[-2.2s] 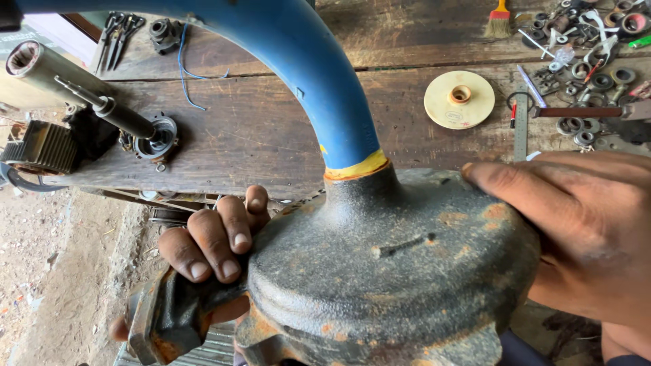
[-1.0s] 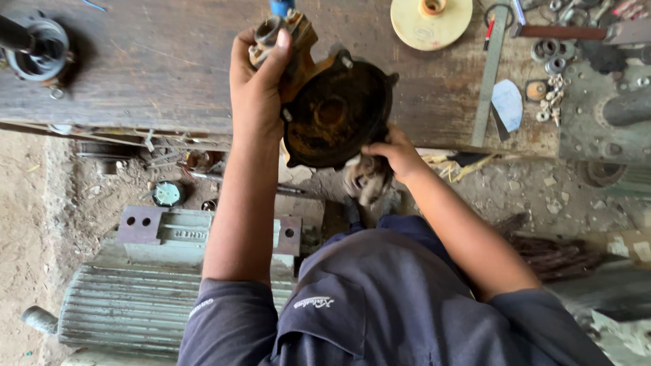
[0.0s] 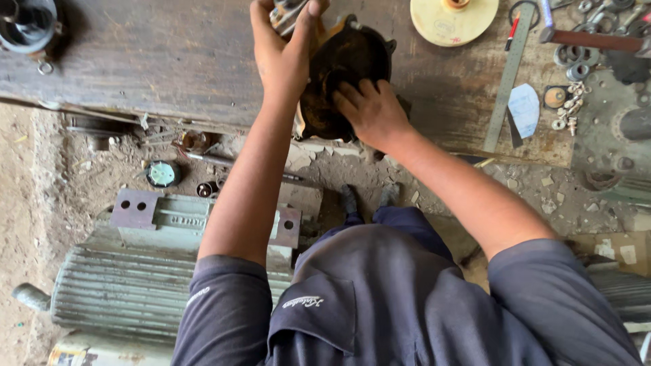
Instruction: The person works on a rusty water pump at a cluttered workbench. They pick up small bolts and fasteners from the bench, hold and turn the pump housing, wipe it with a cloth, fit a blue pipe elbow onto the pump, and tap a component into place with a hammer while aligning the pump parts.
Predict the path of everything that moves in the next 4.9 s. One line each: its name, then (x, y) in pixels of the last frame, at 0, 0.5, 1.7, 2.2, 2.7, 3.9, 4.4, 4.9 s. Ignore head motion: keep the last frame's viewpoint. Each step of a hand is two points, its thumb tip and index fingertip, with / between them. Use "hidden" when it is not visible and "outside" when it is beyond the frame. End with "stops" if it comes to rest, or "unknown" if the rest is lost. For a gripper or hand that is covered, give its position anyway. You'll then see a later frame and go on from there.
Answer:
rusty pump housing with blue pipe elbow: (344, 76) (342, 71) (353, 70) (353, 72) (352, 74) (349, 79) (352, 73) (354, 67)
dark grey cloth rag: (378, 137) (369, 136) (360, 120) (347, 131) (355, 103) (387, 70) (390, 92) (356, 132)
left hand: (310, 9)/(283, 1) (322, 3)/outside (335, 10)/(324, 25) unknown
right hand: (350, 110)/(338, 92) (353, 96)/(347, 80) (384, 80)/(383, 58) (358, 106)/(345, 95) (353, 100)/(354, 81) (393, 93)/(379, 73) (365, 130)/(356, 106) (343, 113)/(337, 95)

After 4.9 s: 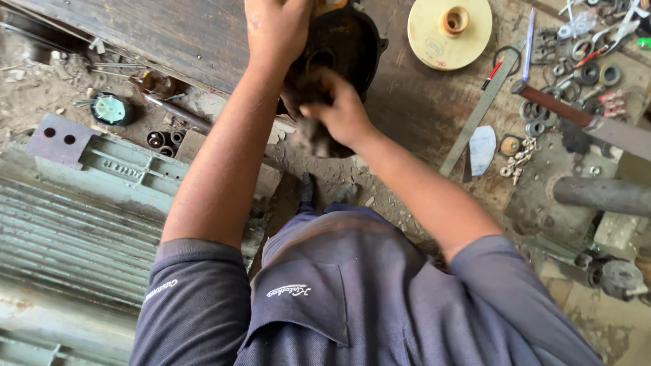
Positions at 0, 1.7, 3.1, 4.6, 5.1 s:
rusty pump housing with blue pipe elbow: (334, 59) (325, 70) (330, 64) (300, 64) (320, 66)
dark grey cloth rag: (316, 127) outside outside stops
left hand: outside (240, 14)/outside outside outside (307, 3)/outside
right hand: (311, 103)/(310, 83) outside (380, 86)/(382, 74) (293, 43)/outside outside

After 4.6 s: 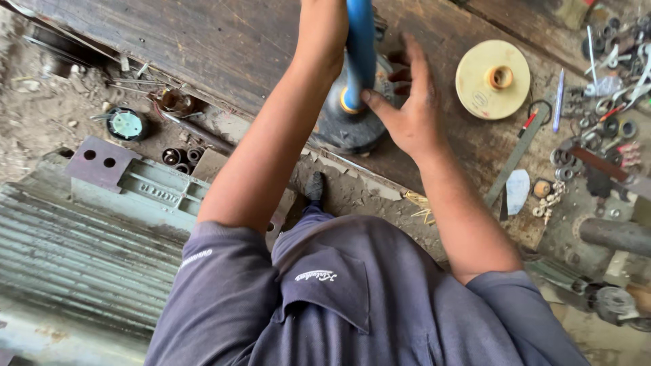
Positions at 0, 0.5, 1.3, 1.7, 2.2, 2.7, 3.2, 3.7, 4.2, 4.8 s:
rusty pump housing with blue pipe elbow: (351, 107) (368, 109) (375, 113) (380, 108) (386, 120) (385, 127) (387, 129) (377, 135) (374, 132) (373, 128)
left hand: outside (366, 56)/(338, 42) (378, 58)/(359, 36) (375, 63)/(349, 51) (373, 102)/(355, 94) (376, 120)/(357, 102) (417, 56)/outside (381, 47)/(370, 37) (388, 49)/(369, 36) (400, 52)/(382, 34)
right hand: (364, 97)/(404, 37) (353, 28)/outside (377, 29)/outside (370, 34)/outside (440, 52)/outside (464, 40)/(495, 11) (479, 30)/(500, 12) (479, 35)/(492, 30) (471, 32)/(494, 15) (557, 5)/outside

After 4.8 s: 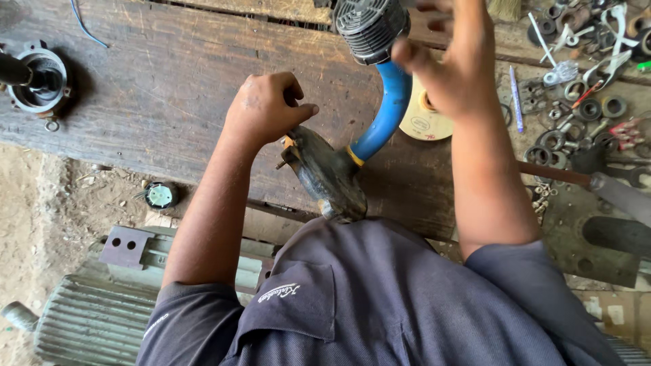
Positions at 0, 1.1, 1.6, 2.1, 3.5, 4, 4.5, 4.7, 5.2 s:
rusty pump housing with blue pipe elbow: (328, 173) (330, 170) (342, 171) (343, 175) (361, 170) (359, 170) (342, 167) (338, 168) (345, 161)
left hand: (314, 110)/(295, 98) (316, 99)/(298, 90) (320, 98)/(307, 97) (323, 95)/(317, 93) unknown
right hand: (398, 58)/outside (399, 145)/(393, 137) (403, 148)/(401, 141) (395, 142)/(393, 134) (398, 158)/(393, 148) (392, 156)/(385, 143) (377, 145)/(368, 130) (388, 178)/(371, 149) (377, 189)/(395, 171)

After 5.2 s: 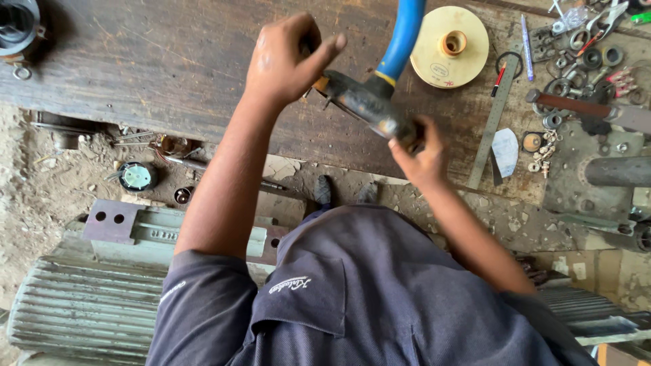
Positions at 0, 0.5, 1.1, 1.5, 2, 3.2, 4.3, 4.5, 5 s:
rusty pump housing with blue pipe elbow: (366, 107) (356, 92) (334, 91) (334, 86) (332, 94) (338, 52) (309, 67) (309, 69) (304, 81)
left hand: (341, 42)/(307, 49) (306, 56)/(280, 75) (268, 71)/(256, 72) (281, 64)/(262, 57) (272, 102)/(256, 89) (261, 104)/(246, 100) (260, 115)/(246, 104) (257, 114)/(244, 102) (270, 156)/(268, 154)
right hand: (393, 141)/(410, 122) (404, 86)/(407, 63) (364, 67)/(365, 50) (363, 73)/(367, 54) (373, 104)/(381, 83) (397, 45)/(398, 23) (363, 106)/(371, 82) (366, 109)/(373, 84) (351, 122)/(357, 98)

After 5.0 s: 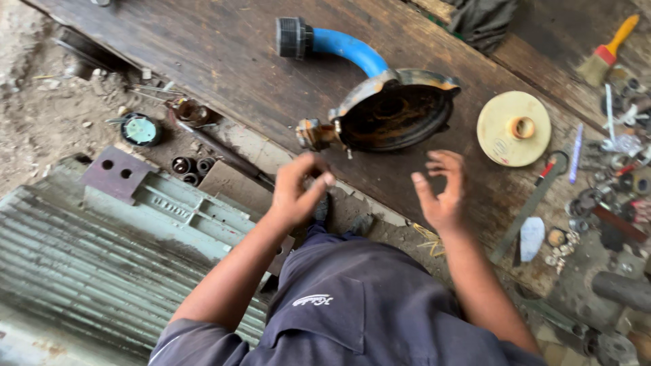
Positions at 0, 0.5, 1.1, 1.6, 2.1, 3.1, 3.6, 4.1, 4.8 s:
left hand: (329, 177)/(324, 173) (384, 171)/(453, 173) (500, 253)/(485, 197) outside/(559, 309) (473, 252)/(497, 231) (501, 312)/(558, 280) (386, 352)/(462, 275) (270, 337)/(332, 254) (216, 222)/(166, 212)
right hand: (417, 173)/(435, 154) (394, 242)/(415, 171) (592, 327)/(527, 249) (513, 285)/(478, 227) (503, 355)/(516, 297) outside/(519, 297) (430, 347)/(421, 307) (369, 268)/(362, 243) (263, 261)/(227, 227)

